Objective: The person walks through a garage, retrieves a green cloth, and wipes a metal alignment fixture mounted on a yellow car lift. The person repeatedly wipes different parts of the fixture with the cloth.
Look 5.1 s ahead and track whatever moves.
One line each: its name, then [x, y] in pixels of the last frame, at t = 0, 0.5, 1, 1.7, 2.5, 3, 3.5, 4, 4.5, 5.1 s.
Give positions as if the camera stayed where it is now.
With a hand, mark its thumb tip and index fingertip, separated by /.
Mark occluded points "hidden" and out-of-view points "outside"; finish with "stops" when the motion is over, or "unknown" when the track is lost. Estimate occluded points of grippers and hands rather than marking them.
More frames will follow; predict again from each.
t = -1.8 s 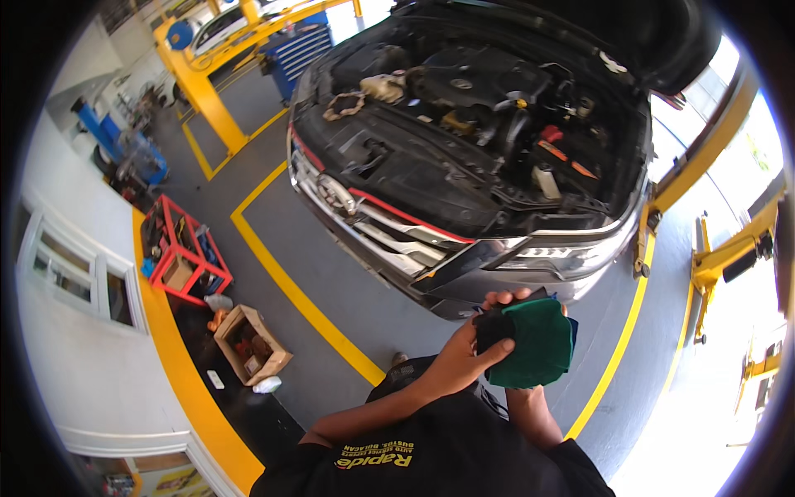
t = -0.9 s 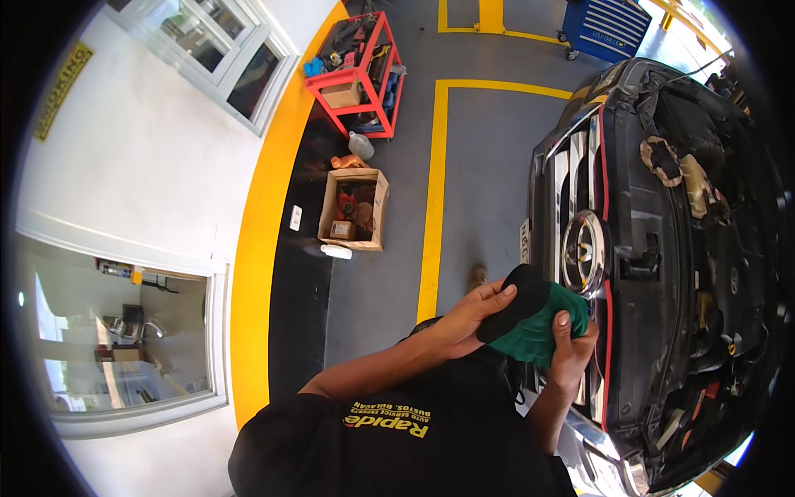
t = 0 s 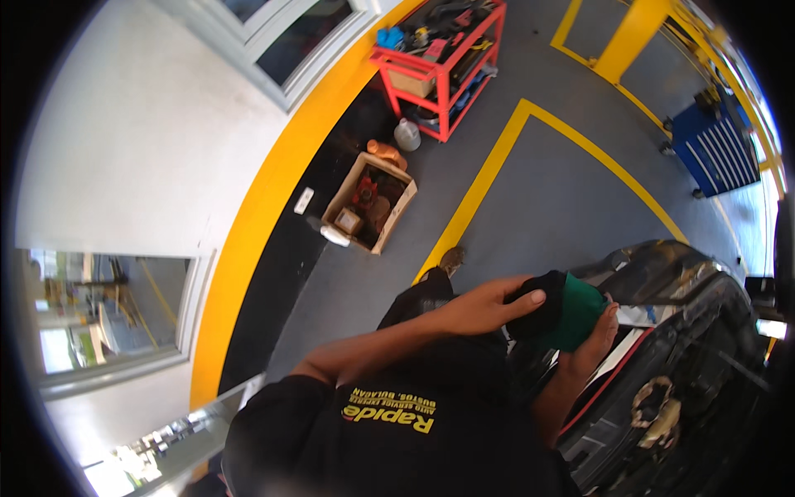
green and black cloth: [562, 311] [569, 167] [518, 107] [483, 312] [429, 311] [427, 310] [436, 311] [450, 276] [477, 261] [479, 251]
left hand: [546, 296]/[550, 295] [556, 133]/[560, 143] [519, 102]/[507, 109] [485, 308]/[474, 316] [418, 309]/[410, 312] [422, 309]/[416, 314] [425, 305]/[418, 310] [450, 276]/[438, 272] [480, 261]/[470, 248] [475, 236]/[466, 225]
right hand: [616, 307]/[601, 293] [601, 131]/[599, 138] [577, 161]/[575, 168] [553, 155]/[551, 161] [559, 211]/[560, 213] [546, 220]/[548, 224] [543, 223]/[545, 227] [557, 217]/[556, 223] [588, 230]/[586, 233] [588, 244]/[584, 248]

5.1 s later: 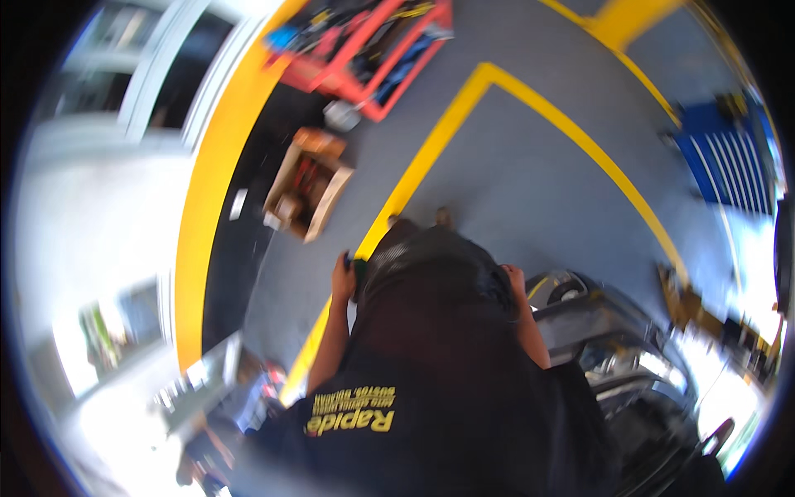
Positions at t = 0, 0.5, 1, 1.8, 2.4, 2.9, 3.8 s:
green and black cloth: [356, 276] [381, 216] [408, 155] [514, 93] [645, 122] [640, 131] hidden
left hand: [353, 261]/[346, 249] [369, 267]/[366, 261] [413, 136]/[409, 138] [527, 83]/[520, 81] [650, 116]/[648, 110] [646, 130]/[638, 126] [686, 203]/[678, 200]
right hand: [501, 264]/[499, 266] [516, 269]/[512, 276] [511, 266]/[512, 266] [531, 263]/[523, 267] [685, 261]/[680, 257] [741, 211]/[737, 207] [755, 187]/[752, 184]

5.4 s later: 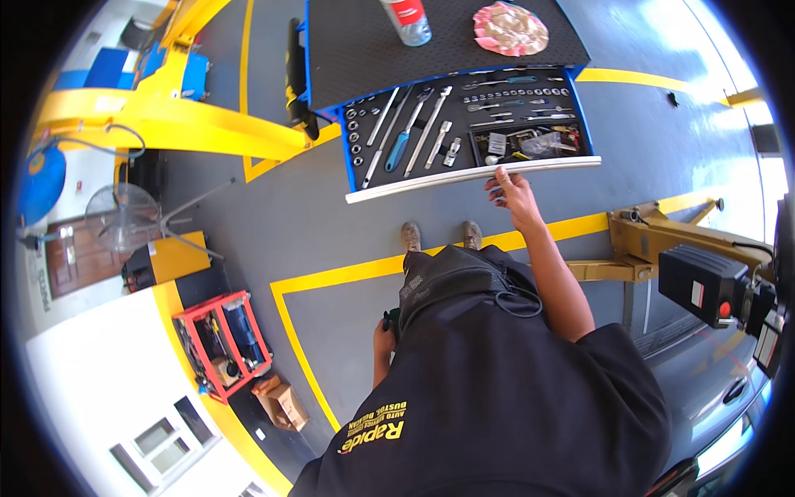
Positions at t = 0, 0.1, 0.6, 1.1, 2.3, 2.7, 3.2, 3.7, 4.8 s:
green and black cloth: [391, 322] [395, 320] [394, 318] [384, 309] [385, 292] [388, 295] [400, 312] [384, 319] [371, 341]
tool drawer with silver handle and sockets: [465, 134] [463, 129] [465, 130] [466, 119] [444, 76] stops
left hand: [391, 320]/[391, 318] [394, 317]/[394, 316] [398, 318]/[399, 319] [393, 305]/[392, 309] [374, 275]/[370, 283] [392, 294]/[375, 291] [399, 308]/[391, 311] [376, 319]/[377, 321] [367, 344]/[375, 344]
right hand: [498, 166]/[490, 177] [500, 162]/[492, 174] [499, 167]/[491, 179] [487, 150]/[481, 165] [524, 262]/[527, 262] [533, 265]/[535, 268] [529, 249]/[528, 253] [503, 235]/[504, 237] [358, 218]/[367, 215]

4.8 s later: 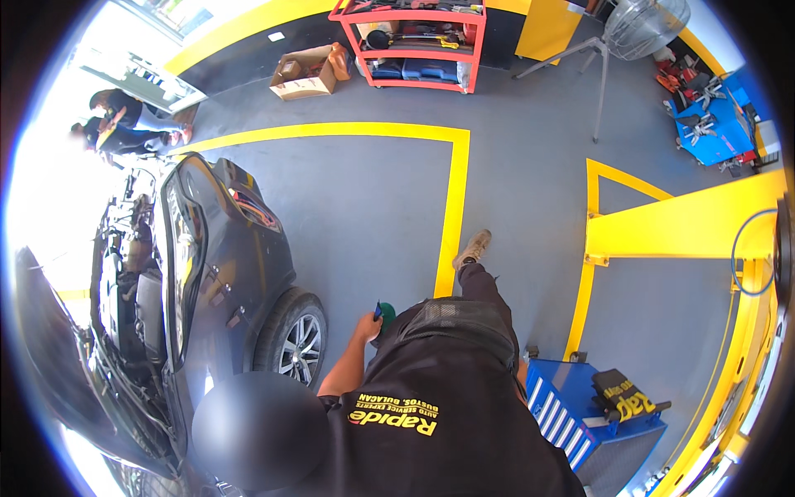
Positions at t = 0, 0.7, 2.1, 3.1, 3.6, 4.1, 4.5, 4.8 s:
green and black cloth: [384, 319] [408, 197] [609, 61] [593, 61] [602, 67] [635, 154] [642, 203] [647, 173]
left hand: [382, 316]/[378, 318] [402, 192]/[395, 200] [607, 59]/[605, 61] [574, 49]/[572, 59] [585, 50]/[590, 63] [625, 130]/[618, 138] [638, 178]/[631, 191] [640, 150]/[637, 167]
right hand: [509, 353]/[507, 359] [555, 216]/[550, 221] [643, 111]/[634, 115] [594, 60]/[595, 58] [611, 59]/[614, 71] [657, 162]/[650, 171] [647, 200]/[649, 212] [657, 171]/[653, 177]

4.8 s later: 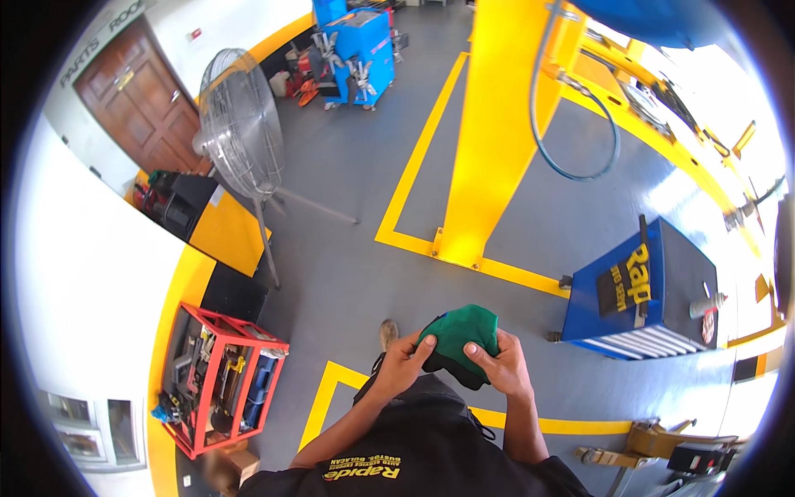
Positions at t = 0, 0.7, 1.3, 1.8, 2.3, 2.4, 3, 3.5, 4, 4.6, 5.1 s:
green and black cloth: [461, 343] [358, 197] [372, 115] [402, 77] [385, 44] [385, 42] [400, 31] [424, 16] [477, 87] [471, 54] [468, 35]
left hand: [431, 337]/[444, 332] [346, 203]/[352, 212] [365, 115]/[368, 127] [389, 75]/[393, 82] [375, 47]/[375, 54] [375, 43]/[375, 50] [394, 31]/[394, 38] [400, 20]/[401, 24] [409, 7]/[410, 10] [431, 7]/[432, 9] [400, 7]/[401, 10]
right hand: [467, 345]/[467, 336] [360, 184]/[366, 182] [371, 113]/[372, 112] [409, 69]/[410, 78] [388, 40]/[390, 42] [387, 38]/[389, 40] [395, 31]/[396, 32] [425, 16]/[427, 15] [471, 88]/[473, 91] [470, 72]/[473, 73] [465, 33]/[465, 35]

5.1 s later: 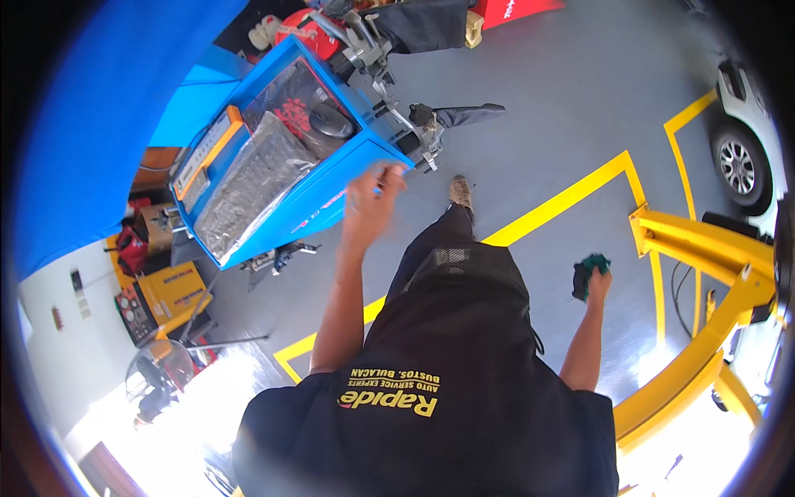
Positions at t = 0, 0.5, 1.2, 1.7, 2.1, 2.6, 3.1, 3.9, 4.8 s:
green and black cloth: [590, 275] [507, 132] [449, 133] [499, 118] [446, 147] [434, 152] [432, 142] [431, 143] [439, 146]
left hand: [398, 170]/[402, 170] [355, 166]/[361, 168] [462, 286]/[468, 285] [432, 177]/[431, 181] [424, 104]/[419, 106] [403, 105]/[404, 114] [402, 100]/[404, 108] stops
right hand: [593, 265]/[592, 260] [506, 123]/[508, 120] [445, 130]/[443, 135] [495, 118]/[493, 121] [434, 142]/[432, 149] [441, 157]/[430, 150] [439, 149]/[427, 132] [442, 153]/[433, 139] [446, 156]/[437, 143]

